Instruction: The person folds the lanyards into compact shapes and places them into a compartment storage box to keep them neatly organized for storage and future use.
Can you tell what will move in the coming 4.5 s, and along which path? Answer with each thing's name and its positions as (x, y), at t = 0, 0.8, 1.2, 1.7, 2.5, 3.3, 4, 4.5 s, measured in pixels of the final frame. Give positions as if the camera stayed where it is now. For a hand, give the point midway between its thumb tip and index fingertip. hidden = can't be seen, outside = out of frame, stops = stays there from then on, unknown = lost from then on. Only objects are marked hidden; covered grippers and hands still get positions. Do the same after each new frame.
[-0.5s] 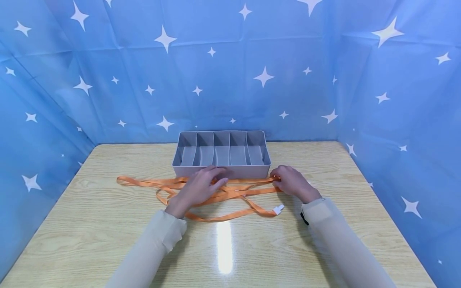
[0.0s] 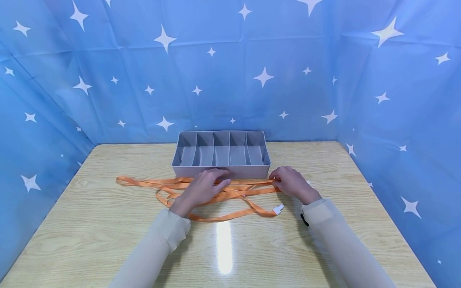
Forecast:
orange lanyard with white clip: (235, 182) (240, 183) (242, 182) (242, 181) (240, 174) (243, 175) (239, 168) (236, 162)
left hand: (236, 178) (244, 182) (248, 187) (247, 191) (237, 175) (250, 180) (235, 167) (235, 153)
right hand: (277, 182) (273, 183) (267, 181) (265, 180) (265, 179) (262, 170) (262, 176) (254, 178)

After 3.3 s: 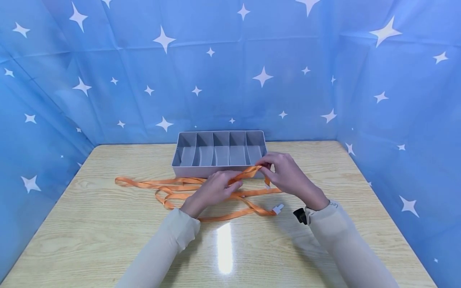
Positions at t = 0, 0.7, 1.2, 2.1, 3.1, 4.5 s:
orange lanyard with white clip: (243, 175) (239, 168) (236, 162) (239, 158) stops
left hand: (250, 180) (235, 167) (235, 153) (243, 143) (242, 137) (249, 138)
right hand: (262, 169) (262, 176) (254, 178) (244, 181) (245, 184) (249, 160)

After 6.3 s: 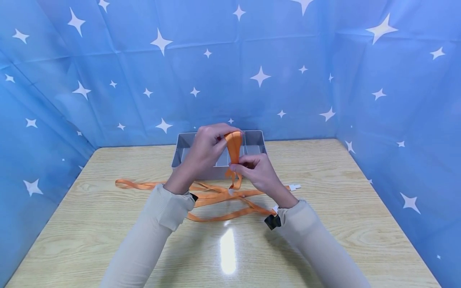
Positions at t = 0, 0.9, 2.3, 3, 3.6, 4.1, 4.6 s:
orange lanyard with white clip: (234, 155) (231, 157) (247, 164) stops
left hand: (245, 135) (229, 131) (243, 160) (234, 150) (241, 159) (247, 163) (255, 177)
right hand: (236, 167) (239, 174) (254, 162) (255, 159) (254, 159) (252, 157) (253, 154)

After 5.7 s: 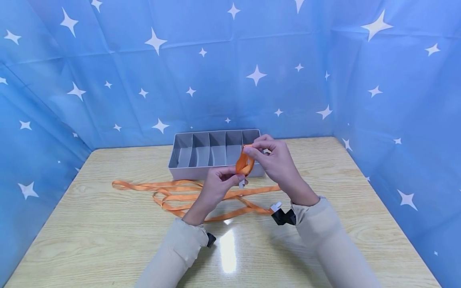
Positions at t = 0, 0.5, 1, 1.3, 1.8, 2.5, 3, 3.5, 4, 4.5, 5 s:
left hand: (251, 174) (251, 175) (248, 170) (247, 169) (247, 168) (246, 168) stops
right hand: (250, 151) (256, 149) (257, 145) (258, 146) (254, 154) (245, 174) (245, 180) (246, 182) (247, 180) (245, 181) (242, 182)

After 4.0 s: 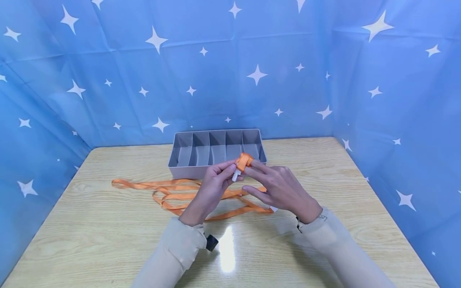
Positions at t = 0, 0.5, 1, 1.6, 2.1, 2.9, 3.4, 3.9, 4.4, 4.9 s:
right hand: (247, 180) (245, 180) (242, 182) (245, 180) (256, 166) (254, 159) stops

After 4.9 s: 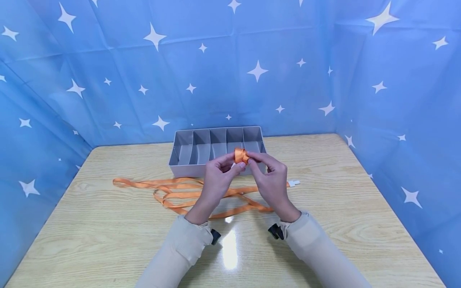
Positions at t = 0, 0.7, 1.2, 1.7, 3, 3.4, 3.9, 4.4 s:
orange lanyard with white clip: (241, 156) (241, 156) (229, 151) (219, 148) (220, 150) stops
left hand: (249, 159) (246, 158) (233, 152) (225, 148) (229, 151) (229, 152) (229, 152) (229, 148)
right hand: (253, 157) (253, 157) (258, 150) (259, 149) (260, 153) stops

